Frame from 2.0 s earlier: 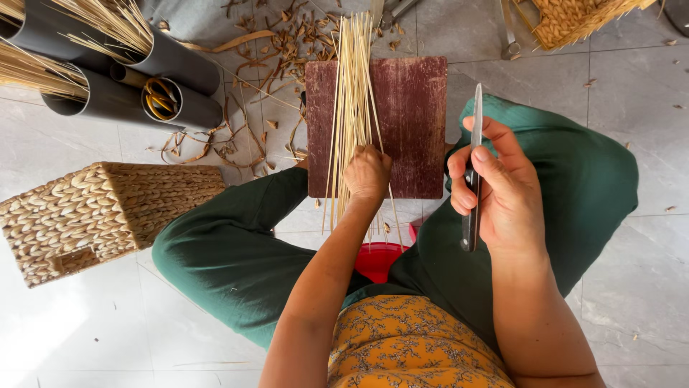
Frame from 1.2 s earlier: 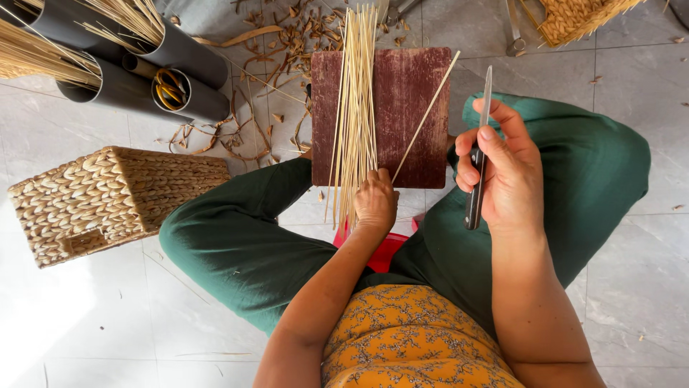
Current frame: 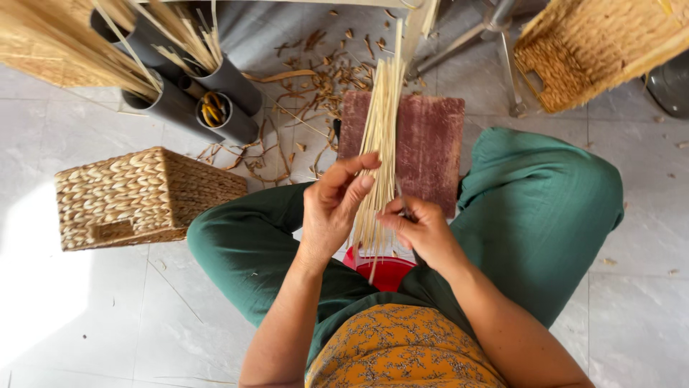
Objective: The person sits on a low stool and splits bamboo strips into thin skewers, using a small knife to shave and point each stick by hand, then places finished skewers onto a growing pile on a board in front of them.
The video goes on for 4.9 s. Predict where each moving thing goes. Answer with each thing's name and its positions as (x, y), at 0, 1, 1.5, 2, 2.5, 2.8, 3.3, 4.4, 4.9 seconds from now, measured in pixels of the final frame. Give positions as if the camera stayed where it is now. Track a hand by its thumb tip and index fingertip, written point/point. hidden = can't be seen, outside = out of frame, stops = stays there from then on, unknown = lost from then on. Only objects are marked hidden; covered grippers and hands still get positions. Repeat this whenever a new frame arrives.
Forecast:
small black-handled knife: (409, 224) (351, 258) (350, 248) (347, 252) (345, 254) (342, 248) (349, 238) (348, 236) (365, 248)
thin bamboo strip: (388, 151) (305, 221) (305, 213) (316, 207) (313, 211) (312, 206) (315, 191) (344, 126) (287, 114)
left hand: (370, 182)/(371, 161) (326, 216)/(320, 191) (326, 208)/(319, 183) (317, 214)/(309, 188) (323, 215)/(308, 197) (324, 203)/(314, 193) (324, 192)/(315, 178) (326, 168)/(329, 161) (288, 103)/(295, 99)
right hand: (385, 219)/(384, 221) (361, 241)/(348, 181) (362, 233)/(349, 179) (356, 237)/(345, 186) (353, 237)/(345, 191) (350, 227)/(343, 184) (350, 210)/(342, 173) (333, 205)/(325, 189) (350, 217)/(346, 211)

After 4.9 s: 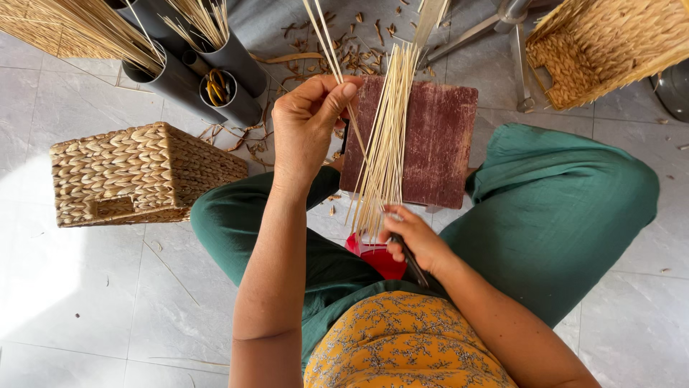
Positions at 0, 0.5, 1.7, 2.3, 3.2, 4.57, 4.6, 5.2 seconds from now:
small black-handled knife: (403, 248) (453, 192) (469, 176) (447, 191) (474, 195) outside outside outside
thin bamboo strip: (347, 102) (432, 134) (457, 128) (440, 124) (508, 138) outside outside outside
thin split bamboo strip: (337, 86) (411, 124) (413, 130) (415, 84) (418, 3) stops
red plastic stool: (378, 259) (378, 259) (378, 259) (378, 259) (378, 259) (378, 259) (378, 259) (388, 202)
left hand: (350, 89)/(356, 85) (438, 125)/(439, 121) (429, 128)/(426, 121) (425, 159)/(428, 156) (357, 169)/(356, 155) (371, 153)/(366, 150) (377, 165)/(373, 162) (389, 134)/(383, 137)
right hand: (388, 215)/(381, 208) (438, 174)/(434, 179) (454, 156)/(453, 160) (430, 174)/(430, 179) (480, 151)/(481, 153) outside outside outside

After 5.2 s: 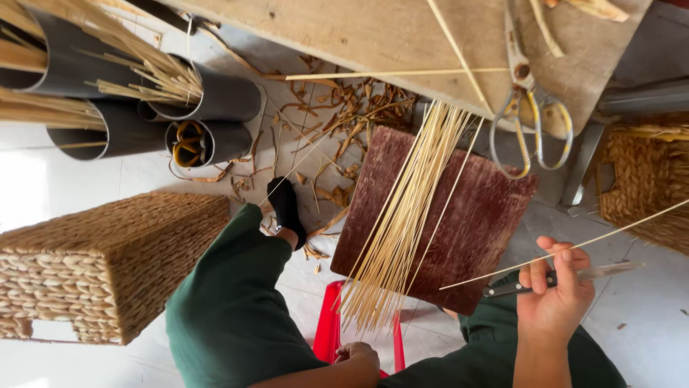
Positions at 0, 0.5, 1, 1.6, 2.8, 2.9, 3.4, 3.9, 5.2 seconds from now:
small black-handled knife: (560, 279) (546, 319) (462, 329) (473, 318) (436, 293) (436, 291) (437, 305) (474, 346) (465, 337)
thin bamboo strip: (565, 249) (568, 297) (479, 295) (469, 291) (420, 284) (420, 279) (426, 276) (429, 300) (429, 300)
red plastic stool: (357, 339) (351, 330) (351, 383) stops
short bamboo stick: (396, 73) (396, 73) (396, 73) (396, 73) (396, 73) (349, 74) (434, 88) hidden hidden
short pale bamboo stick: (460, 54) (460, 54) (460, 54) (460, 54) (460, 54) (460, 54) (342, 1) (196, 56) (72, 75)
left hand: (359, 374)/(352, 365) outside (275, 221)/(284, 221) (296, 201)/(294, 195) (434, 140)/(473, 110) (436, 139)/(450, 125) (427, 146)/(428, 146) (197, 214)/(187, 223) (66, 135)/(48, 145)
right hand: (567, 251)/(564, 252) (550, 287)/(546, 287) (464, 288)/(463, 289) (472, 288)/(469, 288) (419, 287)/(420, 284) (420, 287)/(419, 284) (419, 293)/(416, 286) (457, 320)/(451, 304) (446, 312)/(442, 296)

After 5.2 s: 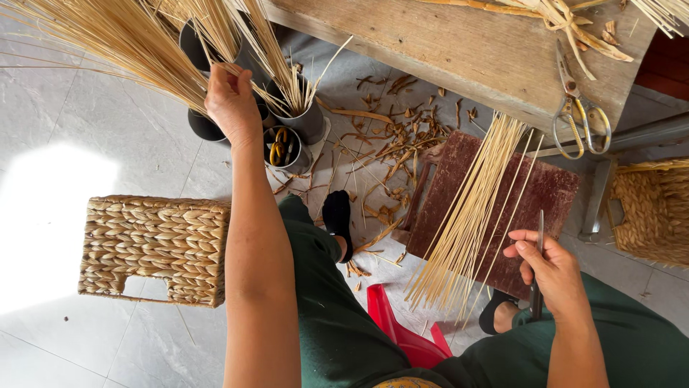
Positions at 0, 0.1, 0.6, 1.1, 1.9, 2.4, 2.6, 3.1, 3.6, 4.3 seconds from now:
small black-handled knife: (538, 264) (537, 264) (532, 264) (534, 267) (558, 278) (574, 360) (571, 376) (566, 337) (583, 142) (600, 91)
metal scissors: (575, 99) (575, 99) (575, 99) (575, 99) (575, 99) (575, 99) (575, 99) (575, 99) (583, 102) (601, 70)
short pale bamboo stick: (213, 61) (215, 65) (268, 90) hidden hidden hidden hidden hidden hidden hidden
left hand: (246, 71)/(236, 73) (254, 79)/(244, 81) (282, 95)/(274, 93) (292, 98)/(285, 96) (399, 182)/(397, 167) (448, 220)/(437, 209) (466, 229)/(455, 219) (489, 244)/(487, 237) (497, 281)/(499, 269) (456, 277)/(457, 263)
right hand: (520, 242)/(512, 234) (518, 241)/(510, 233) (513, 243)/(506, 234) (514, 245)/(506, 238) (558, 255)/(542, 241) (580, 339)/(557, 314) (574, 355)/(553, 328) (551, 316)/(541, 295) (566, 147)/(584, 130) (588, 93)/(610, 80)

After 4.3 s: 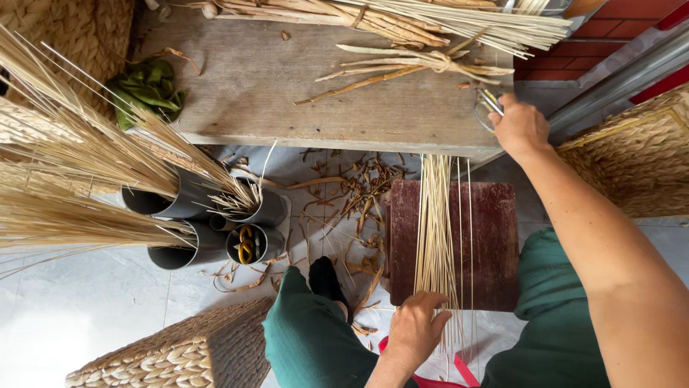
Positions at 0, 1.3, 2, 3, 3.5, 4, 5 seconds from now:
small black-handled knife: (497, 110) (495, 295) outside outside outside outside outside
thin bamboo strip: (472, 248) (491, 257) (480, 355) outside outside outside outside
left hand: (448, 316)/(444, 302) (431, 319)/(428, 308) outside outside outside outside outside
right hand: (489, 115)/(501, 99) (481, 264)/(483, 264) (552, 381)/(516, 343) outside outside outside/(582, 379) outside

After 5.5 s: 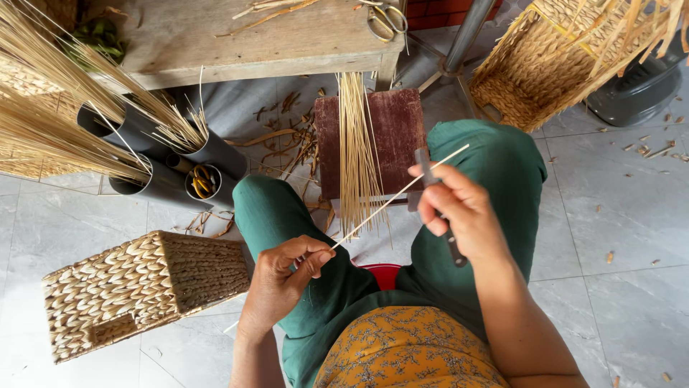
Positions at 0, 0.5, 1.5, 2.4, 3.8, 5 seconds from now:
small black-handled knife: (439, 207) (381, 234) (373, 241) (386, 239) (391, 248) (446, 218)
thin bamboo strip: (350, 235) (355, 213) (356, 225) (375, 213) (357, 216) (374, 219)
left hand: (328, 254)/(331, 253) (323, 250)/(327, 247) (336, 248)/(338, 249) (349, 239)/(349, 238) (323, 225)/(328, 221) (325, 255)/(330, 254)
right hand: (432, 191)/(415, 174) (377, 236)/(355, 207) (370, 243)/(353, 222) (374, 237)/(358, 212) (378, 232)/(360, 206) (436, 202)/(424, 178)

